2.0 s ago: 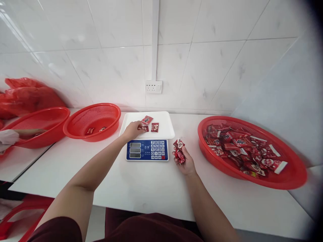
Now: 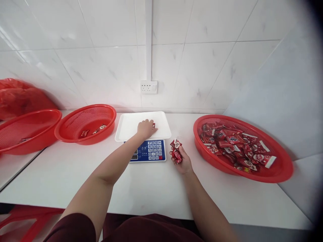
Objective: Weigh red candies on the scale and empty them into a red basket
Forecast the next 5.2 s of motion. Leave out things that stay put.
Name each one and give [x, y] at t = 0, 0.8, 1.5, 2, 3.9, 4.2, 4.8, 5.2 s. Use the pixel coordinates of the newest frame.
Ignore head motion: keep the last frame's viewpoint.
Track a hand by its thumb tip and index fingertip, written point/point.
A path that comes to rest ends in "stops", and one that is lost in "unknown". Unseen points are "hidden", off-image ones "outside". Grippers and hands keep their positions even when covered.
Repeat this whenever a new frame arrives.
blue digital scale with white tray: [144, 136] [144, 136] [145, 136] [155, 136] [155, 135] [155, 135] [150, 136] [150, 136]
dark red candy packet with white logo: [176, 145] [178, 143] [174, 147] [184, 147] [181, 150] [186, 129] [171, 132] [173, 132]
red candy packet with white edges: [177, 157] [178, 156] [176, 159] [185, 159] [181, 164] [188, 142] [174, 143] [174, 144]
left hand: [157, 128]/[153, 125] [107, 127]/[105, 122] [114, 128]/[130, 126] [127, 127]/[139, 126] [119, 134]/[121, 132] [121, 125]/[127, 126] [122, 124]/[133, 124] [123, 123]/[136, 123]
right hand: [179, 146]/[175, 145] [181, 145]/[178, 142] [177, 149]/[172, 145] [187, 149]/[183, 146] [182, 153]/[179, 151] [189, 131]/[186, 133] [174, 133]/[172, 133] [175, 134]/[173, 134]

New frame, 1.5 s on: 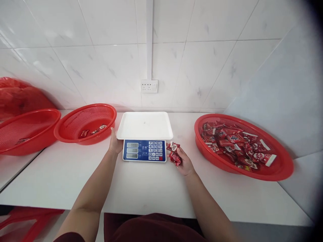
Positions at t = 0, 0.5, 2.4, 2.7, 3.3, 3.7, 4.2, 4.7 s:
blue digital scale with white tray: [145, 136] [155, 136] [155, 134] [155, 134] [150, 136] stops
dark red candy packet with white logo: [174, 147] [184, 146] [181, 150] [186, 128] [171, 131] [172, 131] [182, 136] [155, 156]
red candy packet with white edges: [176, 159] [184, 158] [181, 163] [188, 141] [173, 142] [174, 143] [181, 151] [169, 176]
left hand: [113, 127]/[129, 125] [127, 127]/[138, 125] [118, 134]/[120, 131] [120, 124]/[127, 125] [121, 124]/[133, 123] [123, 123]/[135, 122] [112, 129]/[117, 128] [154, 155]/[155, 153]
right hand: [177, 148]/[172, 145] [187, 148]/[183, 145] [182, 152]/[179, 150] [188, 130]/[186, 132] [174, 132]/[172, 132] [175, 133]/[173, 133] [184, 141]/[181, 140] [162, 166]/[162, 168]

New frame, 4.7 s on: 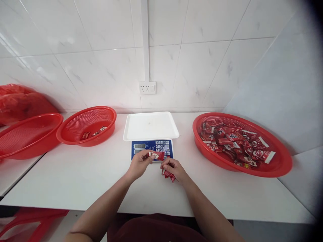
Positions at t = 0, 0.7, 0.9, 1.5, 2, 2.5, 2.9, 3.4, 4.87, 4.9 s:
dark red candy packet with white logo: [156, 156] [148, 125] stops
small red and orange candy packet: hidden hidden hidden [162, 163] [164, 169] [170, 147] [155, 122] stops
red candy packet with white edges: [170, 175] [165, 178] [163, 168] [162, 169] [162, 173] [163, 172] [160, 169] [166, 167] [169, 152] [170, 148]
left hand: [154, 155]/[155, 153] [158, 157]/[157, 152] [164, 170]/[164, 160] [165, 169]/[164, 157] [169, 178]/[170, 162] [167, 175]/[170, 170] [165, 173]/[163, 169] [164, 168]/[164, 168] [158, 165]/[162, 174] [159, 166]/[163, 174]
right hand: [163, 165]/[163, 167] [160, 167]/[160, 169] [164, 162]/[161, 159] [167, 165]/[164, 158] [166, 165]/[165, 167] [174, 144]/[173, 148] [163, 143]/[161, 136] [167, 164]/[167, 166] [170, 151]/[170, 153] [170, 147]/[170, 149]

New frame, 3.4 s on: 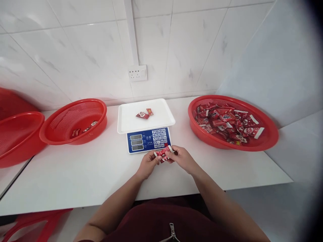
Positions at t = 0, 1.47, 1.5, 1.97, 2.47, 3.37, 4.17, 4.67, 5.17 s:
red candy packet with white edges: [164, 155] [166, 140] [166, 137] [154, 120] stops
large bright red candy packet: hidden hidden hidden hidden hidden [233, 111] [152, 165] [162, 166] [162, 135]
bunch of red candy packets: hidden hidden hidden hidden hidden hidden [156, 157] [151, 168] [150, 167]
left hand: [162, 157]/[162, 156] [157, 154]/[161, 162] [158, 155]/[162, 163] [164, 160]/[164, 165] [167, 161]/[165, 166] [170, 165]/[168, 168] [154, 147]/[169, 152] [154, 151]/[163, 160] [153, 152]/[162, 157]
right hand: [165, 152]/[165, 154] [167, 139]/[167, 141] [167, 135]/[167, 137] [174, 122]/[173, 114] unknown

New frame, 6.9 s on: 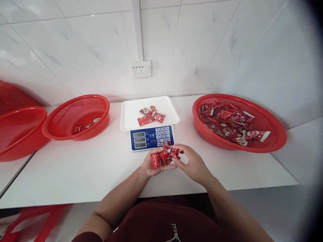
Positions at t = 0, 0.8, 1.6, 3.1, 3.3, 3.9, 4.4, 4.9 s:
red candy packet with white logo: [175, 154] [195, 141] [185, 127] [155, 109] stops
bunch of red candy packets: [159, 159] [161, 166] [162, 165] [170, 157] [174, 159] [254, 118] hidden hidden
left hand: [163, 149]/[170, 147] [167, 159]/[171, 156] [168, 158]/[171, 155] [166, 150]/[170, 146] [171, 157]/[169, 143] [180, 170]/[183, 164] [179, 167]/[180, 164] [178, 168]/[181, 166]
right hand: [175, 157]/[172, 147] [200, 134]/[191, 139] [183, 127]/[182, 127] [170, 164]/[167, 149] [175, 162]/[171, 149] [251, 118]/[251, 107] [228, 133]/[231, 132] [224, 108]/[225, 107]

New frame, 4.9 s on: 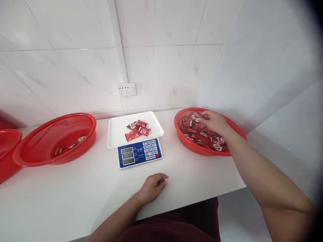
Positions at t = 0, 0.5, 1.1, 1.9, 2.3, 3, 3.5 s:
small dark red candy packet: [200, 120] [136, 127] [136, 127] [136, 127] [135, 126] [129, 128] [130, 132]
left hand: [166, 182]/[169, 179] [165, 182]/[168, 179] [165, 183]/[169, 179] [136, 134]/[136, 134] [142, 127]/[135, 129] [130, 132]/[129, 128] [135, 138]/[136, 132]
right hand: [197, 121]/[198, 119] [151, 131]/[148, 125] [164, 159]/[164, 162] stops

